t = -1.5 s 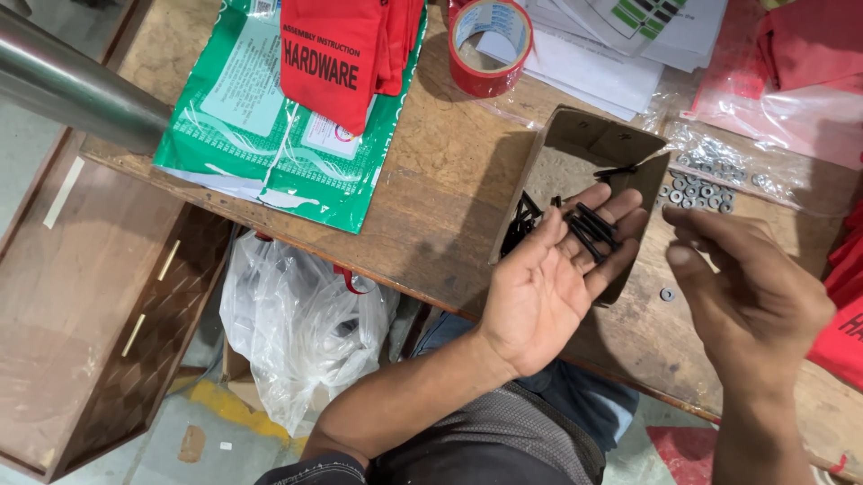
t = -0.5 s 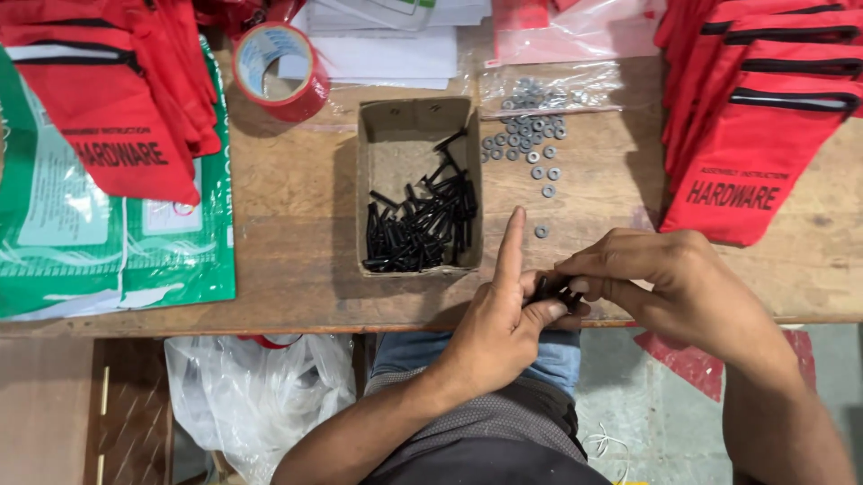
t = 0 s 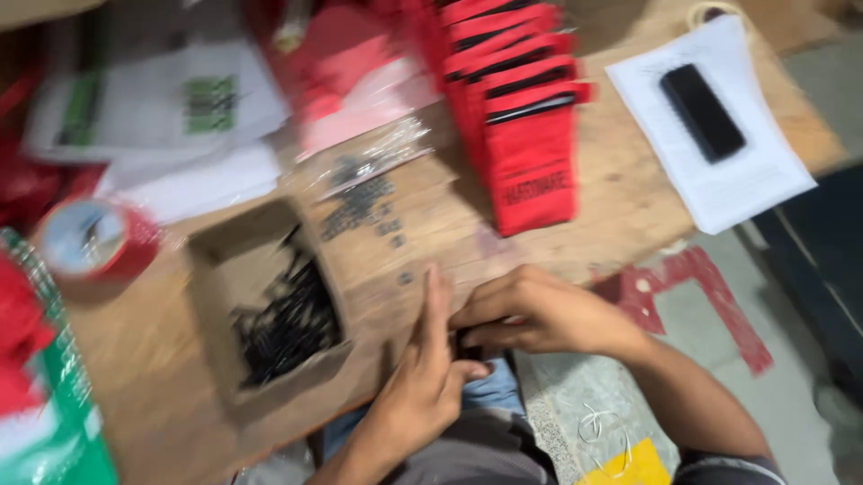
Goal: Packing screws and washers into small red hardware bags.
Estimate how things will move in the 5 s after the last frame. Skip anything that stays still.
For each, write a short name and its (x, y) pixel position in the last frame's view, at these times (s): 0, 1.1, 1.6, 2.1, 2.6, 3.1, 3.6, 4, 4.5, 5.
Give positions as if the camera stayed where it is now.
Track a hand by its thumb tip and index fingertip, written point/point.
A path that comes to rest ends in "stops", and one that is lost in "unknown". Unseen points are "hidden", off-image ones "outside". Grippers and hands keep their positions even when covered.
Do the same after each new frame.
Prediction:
bunch of black screws: (465, 345) hidden hidden hidden (253, 383) (219, 418) (178, 458) hidden hidden hidden
red hardware bag: (13, 344) (13, 344) outside (162, 364) (270, 354) (264, 367) (225, 399) (475, 329) (574, 171) (569, 133)
left hand: (464, 363)/(427, 266) outside outside (39, 482)/(49, 444) (219, 412)/(225, 401) (210, 410)/(213, 402) (157, 482)/(158, 477) (448, 453)/(461, 461) (419, 385)/(425, 384) (414, 383)/(412, 377)

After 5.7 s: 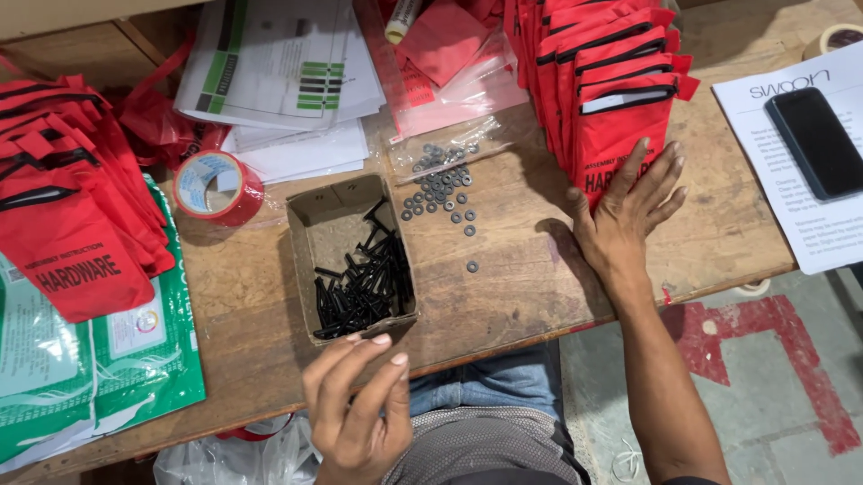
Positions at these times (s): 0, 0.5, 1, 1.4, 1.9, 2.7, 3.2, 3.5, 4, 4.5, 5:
bunch of black screws: hidden hidden hidden (361, 288) (327, 262) (327, 301) (327, 307) (316, 310) (319, 309) (318, 312) (322, 320)
left hand: (411, 365)/(406, 357) (310, 368)/(299, 361) (252, 389)/(241, 380) (256, 379)/(248, 370) (241, 348)/(257, 289) (279, 299)/(316, 256) (268, 307)/(308, 259) (267, 312)/(306, 261) (267, 318)/(309, 263) (266, 323)/(307, 268) (294, 316)/(305, 291)
right hand: (567, 188)/(646, 141) (634, 207)/(652, 202) (357, 323)/(307, 294) (365, 294)/(351, 276) (330, 253)/(324, 238) (354, 288)/(342, 275) (373, 302)/(347, 290) (375, 271)/(365, 257) (394, 285)/(348, 281) (391, 315)/(333, 321) (373, 345)/(342, 294)

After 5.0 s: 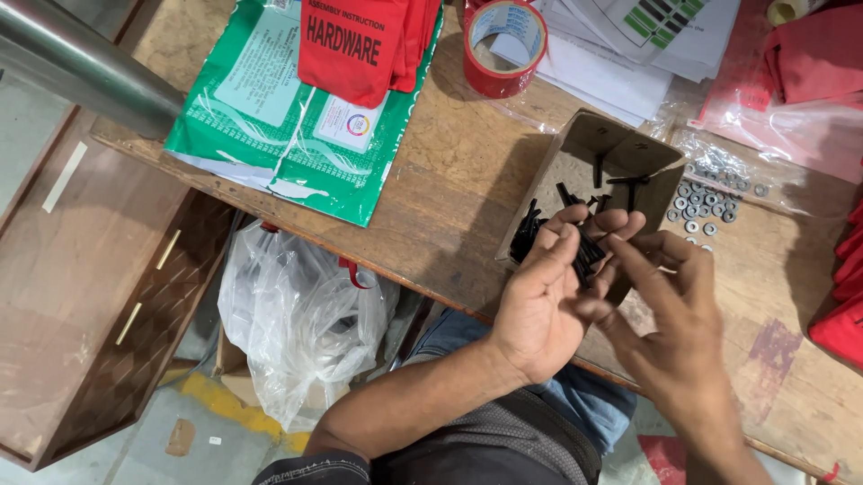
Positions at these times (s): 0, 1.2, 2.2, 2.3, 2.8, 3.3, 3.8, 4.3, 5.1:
bunch of black screws: (585, 252) (552, 234) (651, 224) (654, 222) (683, 213) (538, 173) (533, 176) hidden hidden
red hardware bag: (348, 43) (348, 43) (379, 41) (382, 40) (405, 46) (502, 187) (513, 194) (491, 201) (623, 364)
left hand: (561, 228)/(588, 214) (542, 225)/(549, 226) outside outside (369, 41)/(402, 29) (470, 193)/(500, 182) (505, 194)/(521, 185) (456, 200)/(476, 194) (566, 375)/(595, 399)
right hand: (590, 304)/(613, 242) (567, 264)/(570, 242) (674, 246)/(678, 220) (676, 244)/(678, 218) (711, 238)/(712, 207) (557, 184)/(542, 159) (543, 187)/(533, 179) (585, 203)/(565, 177) (640, 383)/(703, 334)

